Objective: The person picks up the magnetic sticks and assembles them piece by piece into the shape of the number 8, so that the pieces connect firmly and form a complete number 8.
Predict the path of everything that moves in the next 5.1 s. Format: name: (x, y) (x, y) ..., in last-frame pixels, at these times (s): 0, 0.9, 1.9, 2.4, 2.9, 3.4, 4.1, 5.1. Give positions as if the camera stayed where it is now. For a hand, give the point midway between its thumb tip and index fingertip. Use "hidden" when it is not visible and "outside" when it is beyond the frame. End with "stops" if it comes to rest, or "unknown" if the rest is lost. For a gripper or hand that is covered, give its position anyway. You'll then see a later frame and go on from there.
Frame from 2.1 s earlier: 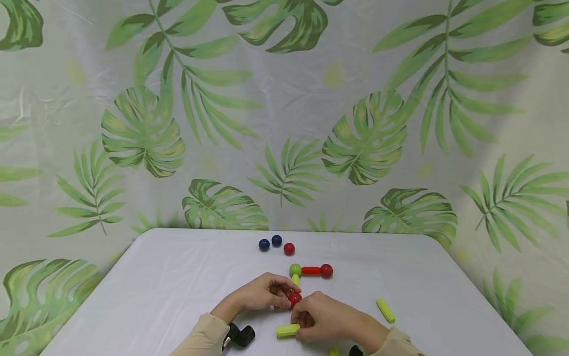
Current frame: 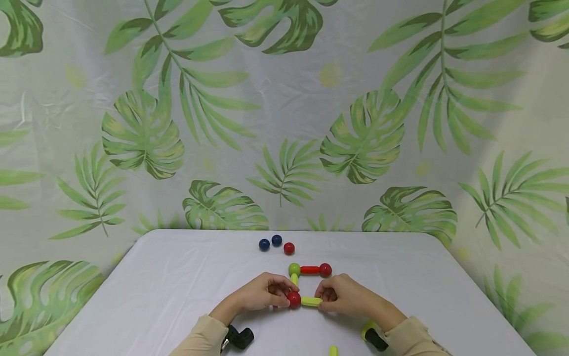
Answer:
right hand: (321, 303) (321, 301) (321, 296) (322, 282) (313, 262) (303, 251) (292, 248) (291, 250)

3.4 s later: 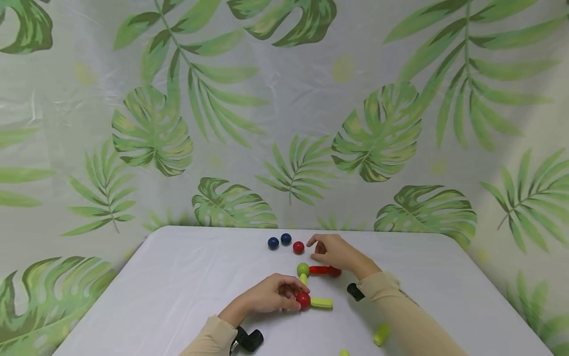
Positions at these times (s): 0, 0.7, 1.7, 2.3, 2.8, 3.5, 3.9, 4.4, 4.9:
red magnetic ball: (299, 247) (299, 247) (300, 250) (302, 252) (307, 253) (319, 254) (320, 256) (322, 255) (326, 258)
right hand: (313, 251) (302, 248) (301, 250) (304, 252) (310, 253) (321, 256) (322, 256) (325, 256) (329, 258)

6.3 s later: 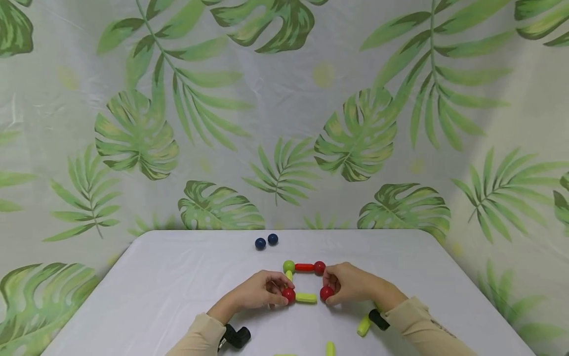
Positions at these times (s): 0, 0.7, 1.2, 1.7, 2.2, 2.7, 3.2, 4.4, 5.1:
left hand: (294, 294) (295, 291) (290, 269) stops
right hand: (330, 293) (326, 295) (326, 295) (325, 296) (329, 297) (335, 315) (334, 338) (330, 349) (328, 345)

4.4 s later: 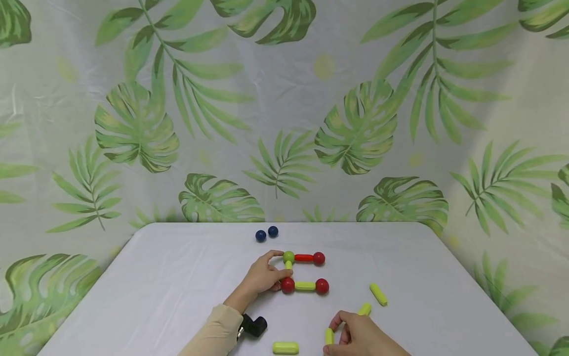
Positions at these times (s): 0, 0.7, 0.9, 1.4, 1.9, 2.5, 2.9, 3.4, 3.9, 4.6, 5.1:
yellow-green magnetic stick: (329, 337) (326, 333) (325, 328) (329, 303) (329, 277) (323, 266) stops
right hand: (329, 337) (327, 334) (326, 328) (330, 302) (331, 277) (325, 265) (324, 267) (323, 269) (323, 270) (323, 266) (324, 264)

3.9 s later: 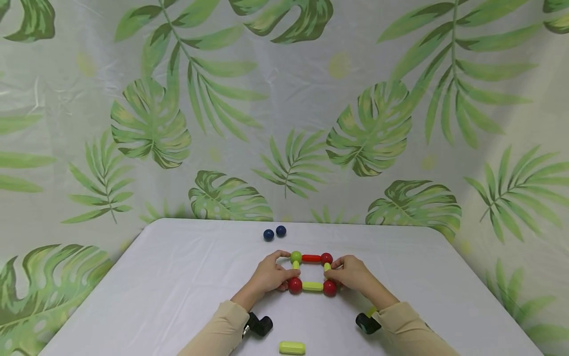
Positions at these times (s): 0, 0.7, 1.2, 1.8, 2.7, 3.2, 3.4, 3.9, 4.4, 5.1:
yellow-green magnetic stick: (293, 347) (293, 347) (293, 347) (293, 347) (293, 347) (295, 348) (295, 347) (297, 338) (294, 316) (295, 299)
left hand: (300, 263) (301, 258) (298, 259) (297, 281) (300, 336) (301, 342) (302, 344) (302, 336) (301, 310) (300, 295)
right hand: (332, 271) (332, 268) (332, 266) (329, 260) (304, 275) stops

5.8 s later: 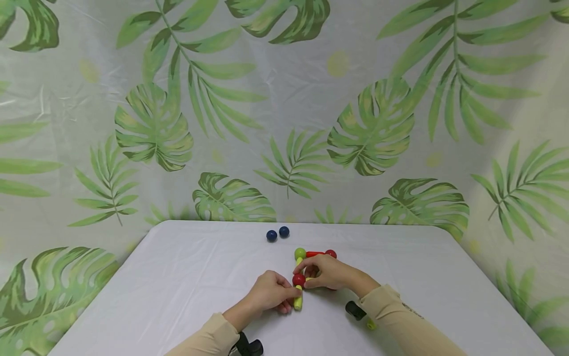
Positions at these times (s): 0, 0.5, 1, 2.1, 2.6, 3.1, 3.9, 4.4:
left hand: (302, 294) (302, 294) (296, 283) (276, 229) (278, 231) (279, 233) (282, 234) (283, 236)

